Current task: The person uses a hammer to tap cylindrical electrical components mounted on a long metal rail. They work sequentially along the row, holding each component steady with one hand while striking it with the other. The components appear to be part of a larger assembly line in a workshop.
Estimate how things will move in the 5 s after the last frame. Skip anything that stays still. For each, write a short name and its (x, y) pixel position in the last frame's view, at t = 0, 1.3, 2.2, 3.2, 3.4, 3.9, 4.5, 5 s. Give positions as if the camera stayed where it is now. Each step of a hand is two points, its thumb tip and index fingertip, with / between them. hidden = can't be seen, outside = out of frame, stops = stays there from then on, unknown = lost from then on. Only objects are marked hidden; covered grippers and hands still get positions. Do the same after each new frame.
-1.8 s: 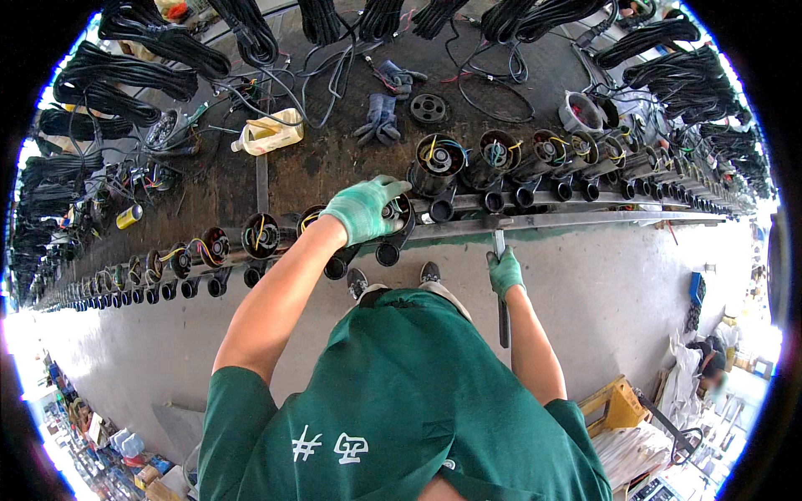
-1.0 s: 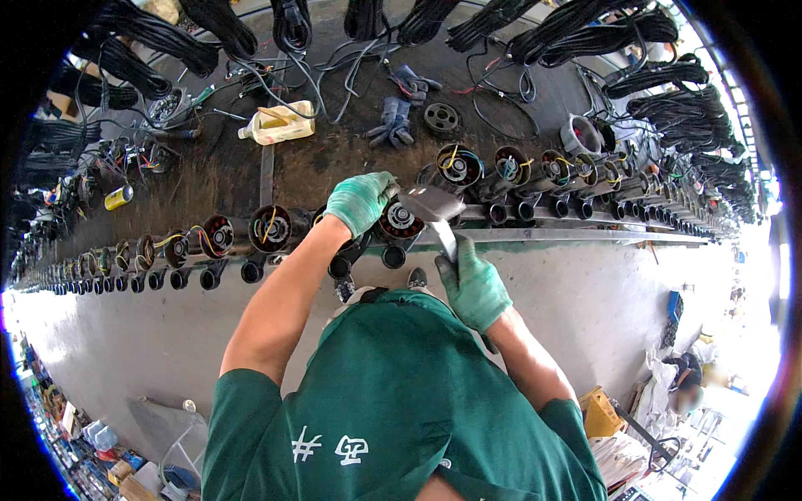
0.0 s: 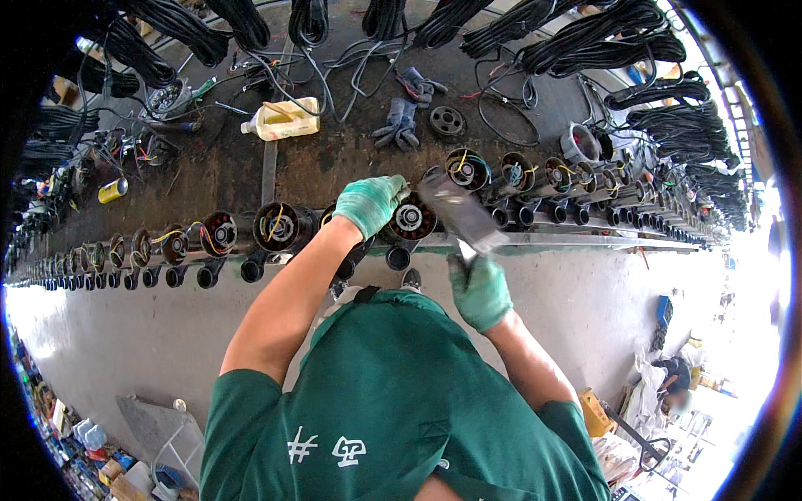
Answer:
steel hammer: (466, 248) (505, 239) (527, 259) (496, 246) (498, 244) (504, 241) (526, 254) (492, 248)
cylindrical motor housing: (465, 172) (465, 172) (429, 224) (463, 222) stops
left hand: (405, 192)/(400, 189) (403, 192)/(403, 180) (437, 277)/(437, 268) (455, 213)/(454, 205) stops
right hand: (450, 261)/(464, 241) (498, 257)/(507, 254) (523, 267)/(527, 267) (501, 270)/(508, 263) (503, 267)/(510, 259) (505, 265)/(513, 259) (513, 267)/(519, 255) (488, 268)/(499, 256)

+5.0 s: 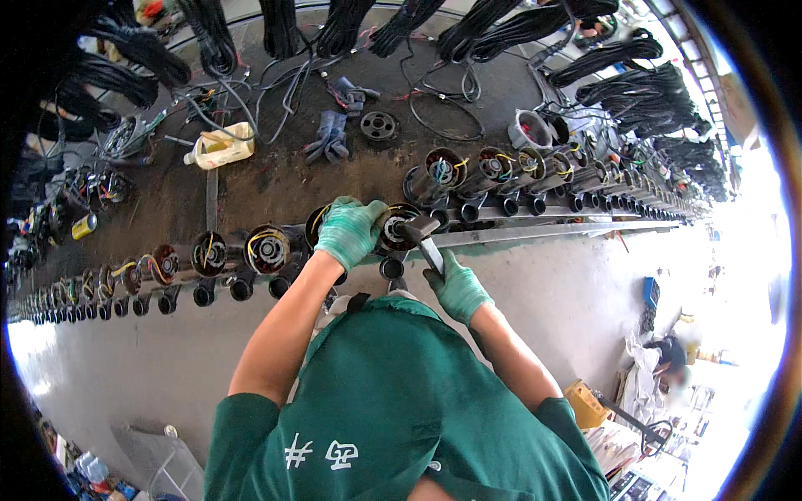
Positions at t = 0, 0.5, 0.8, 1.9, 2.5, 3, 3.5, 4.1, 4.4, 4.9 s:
steel hammer: (430, 252) (499, 246) (509, 254) (512, 250) (473, 243) (477, 245) (481, 242) (482, 239) (479, 244) (492, 236)
cylindrical motor housing: (399, 229) (398, 231) (378, 228) stops
cylindrical motor housing: (439, 173) (439, 173) (411, 177) (455, 224) (446, 221) stops
left hand: (381, 218)/(381, 212) (409, 223)/(407, 202) (435, 240)/(430, 225) (461, 256)/(460, 230) (434, 245)/(431, 223) stops
right hand: (426, 274)/(440, 259) (493, 261)/(499, 256) (505, 266)/(509, 266) (507, 264)/(509, 265) (478, 264)/(487, 251) (485, 265)/(492, 252) (484, 262)/(494, 252) (485, 260)/(494, 246) (480, 260)/(491, 246) (493, 255)/(500, 248)

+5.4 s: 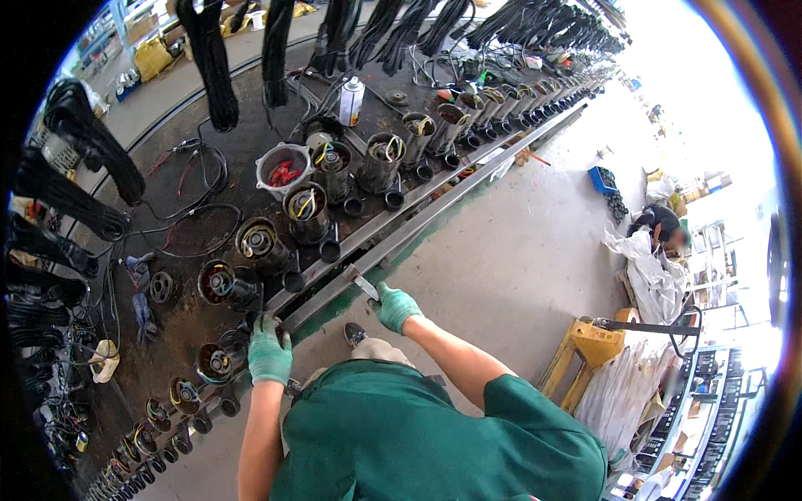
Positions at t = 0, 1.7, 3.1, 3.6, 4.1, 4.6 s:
steel hammer: (366, 287) (311, 315) (289, 317) (299, 317) (316, 325) (407, 251)
cylindrical motor housing: (224, 284) (268, 322) (271, 318) (274, 317) (274, 317) (254, 331)
left hand: (281, 335)/(268, 315) (268, 352)/(257, 341) (270, 347)/(261, 336) (270, 347)/(263, 333) (270, 345)/(263, 334) (321, 308)/(308, 292)
right hand: (370, 301)/(380, 293) (316, 337)/(320, 319) (288, 341)/(293, 315) (301, 341)/(314, 317) (315, 342)/(326, 321) (404, 265)/(409, 252)

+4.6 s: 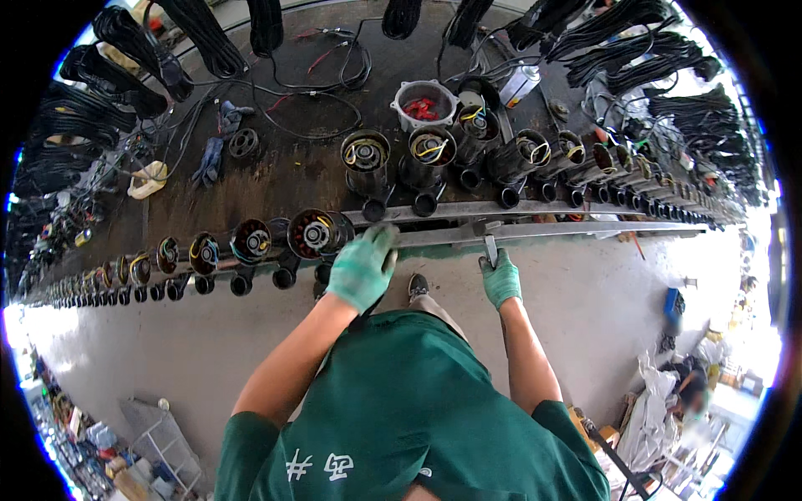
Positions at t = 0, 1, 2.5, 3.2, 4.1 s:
steel hammer: (491, 250) (489, 253) (438, 241) (419, 246) (489, 252)
cylindrical motor housing: (366, 162) (373, 227) (385, 227) stops
left hand: (387, 251)/(384, 229) (387, 278)/(383, 272) (374, 252)/(370, 230) stops
right hand: (481, 260)/(492, 251) (481, 263)/(486, 259) (424, 263)/(438, 244) (420, 269)/(434, 252) (480, 267)/(492, 256)

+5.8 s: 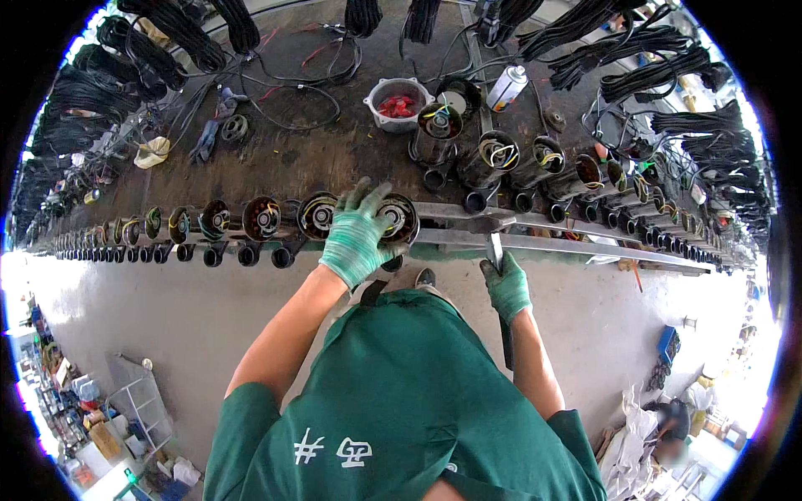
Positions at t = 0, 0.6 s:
steel hammer: (495, 249) (456, 235)
right hand: (483, 264)/(489, 262) (442, 253)/(457, 251)

